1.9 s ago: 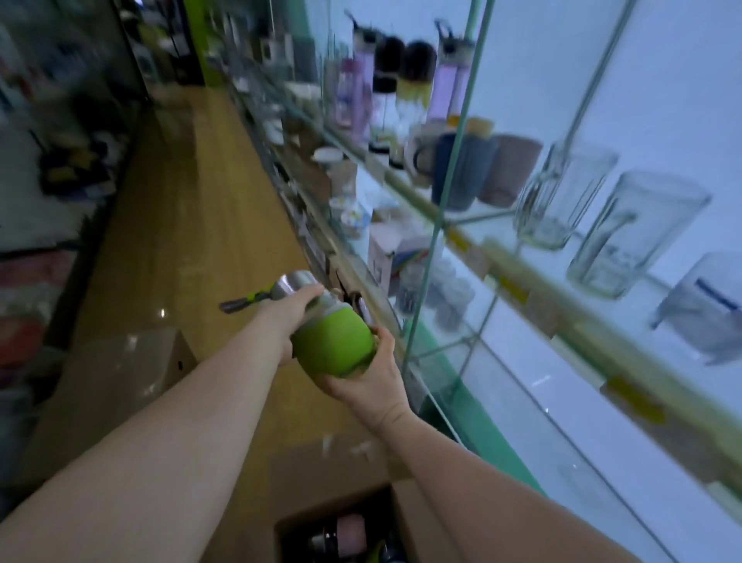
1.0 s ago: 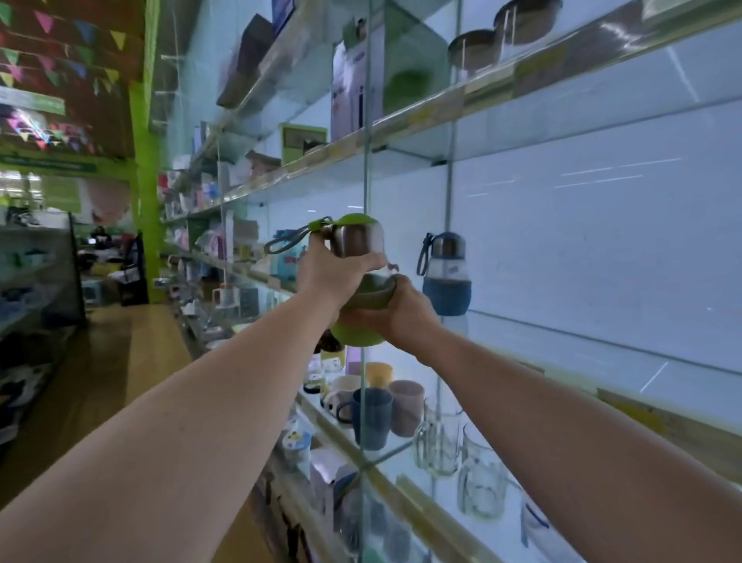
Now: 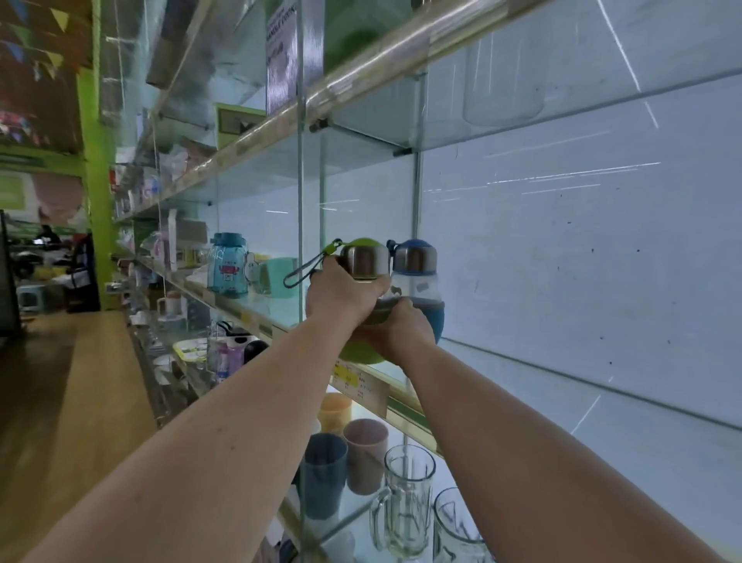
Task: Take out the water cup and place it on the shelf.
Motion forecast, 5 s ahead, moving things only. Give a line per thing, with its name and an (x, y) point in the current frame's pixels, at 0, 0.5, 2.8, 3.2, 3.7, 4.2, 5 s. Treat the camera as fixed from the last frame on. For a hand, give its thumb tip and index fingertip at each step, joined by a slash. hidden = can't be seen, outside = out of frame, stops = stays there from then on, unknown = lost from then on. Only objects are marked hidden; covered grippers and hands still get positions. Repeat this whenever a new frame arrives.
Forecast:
pink-sleeved glass bottle: hidden hidden outside outside outside outside (457, 290)
left hand: (391, 274)/(341, 259) (280, 347)/(259, 336) outside outside outside (70, 538)/outside (504, 223)/(416, 214)
right hand: (354, 328)/(392, 306) (313, 306)/(369, 253) outside outside outside outside/(102, 558) (437, 324)/(466, 293)

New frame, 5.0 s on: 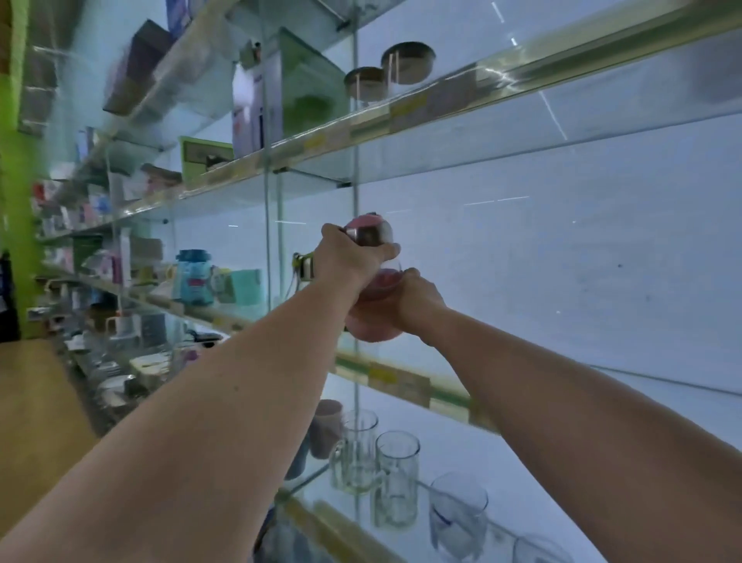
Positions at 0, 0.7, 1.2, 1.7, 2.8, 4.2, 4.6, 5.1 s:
pink-sleeved glass bottle: (373, 279) (391, 302) (398, 293) stops
light blue-sleeved glass bottle: outside outside outside outside outside outside outside (142, 375)
left hand: (398, 240)/(350, 235) (416, 272)/(383, 264) (375, 275)/(345, 261) (205, 459)/(185, 444) outside outside (198, 560)/(150, 537) (192, 332)/(144, 312)
right hand: (364, 300)/(384, 283) (393, 300)/(392, 304) (379, 278)/(410, 257) (230, 499)/(247, 473) outside outside outside (106, 402)/(189, 358)

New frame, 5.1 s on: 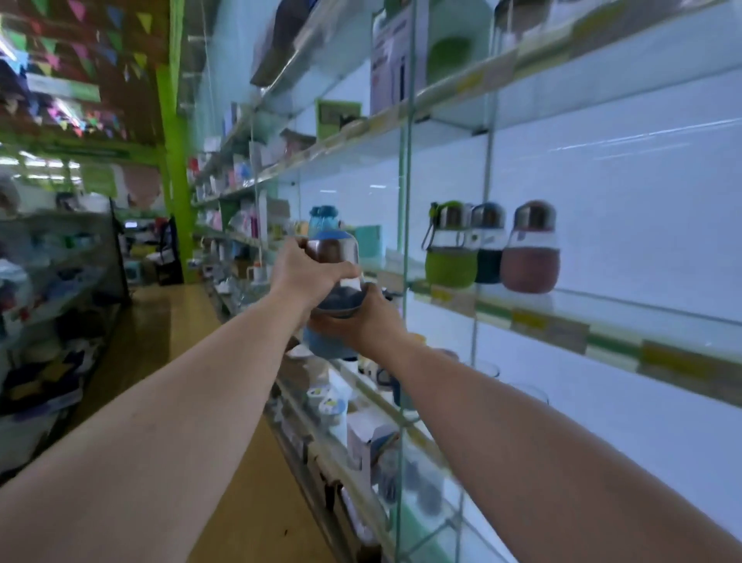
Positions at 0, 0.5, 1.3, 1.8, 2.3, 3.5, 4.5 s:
light blue-sleeved glass bottle: (334, 293) (500, 226) (502, 249) (510, 250) stops
left hand: (363, 264)/(324, 246) (528, 197)/(487, 189) (529, 228)/(483, 209) (438, 236)/(408, 229) (340, 478)/(326, 478) outside outside
right hand: (306, 312)/(352, 288) (471, 247)/(503, 234) (501, 271)/(518, 249) (453, 248)/(461, 216) (348, 539)/(365, 526) outside outside

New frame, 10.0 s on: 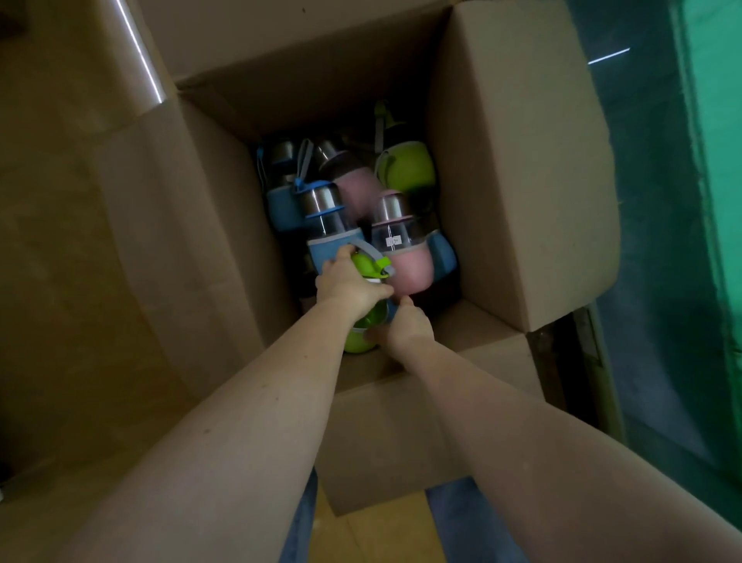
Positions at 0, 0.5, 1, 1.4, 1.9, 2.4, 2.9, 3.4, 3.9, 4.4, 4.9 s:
green-sleeved bottle with gray strap: (365, 304) (356, 293) hidden hidden hidden hidden hidden hidden hidden hidden hidden
left hand: (392, 286)/(354, 247) (384, 267)/(348, 237) unknown
right hand: (368, 330)/(395, 298) (338, 326)/(382, 275) unknown

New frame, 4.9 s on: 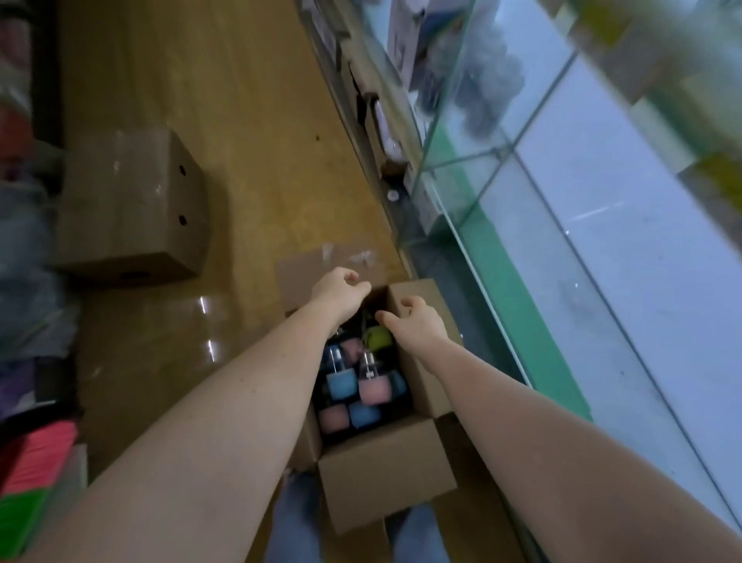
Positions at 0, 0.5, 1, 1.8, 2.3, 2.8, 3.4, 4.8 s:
pink-sleeved bottle with white sticker: (372, 381) (372, 381) (373, 380) (356, 329) (273, 53) hidden hidden hidden
left hand: (368, 280)/(359, 276) (372, 344)/(367, 344) (379, 357)/(361, 351) (368, 297)/(340, 287) outside unknown
right hand: (377, 311)/(403, 297) (378, 383)/(398, 365) (363, 382)/(387, 370) (337, 333)/(369, 316) (210, 70)/(302, 48) unknown

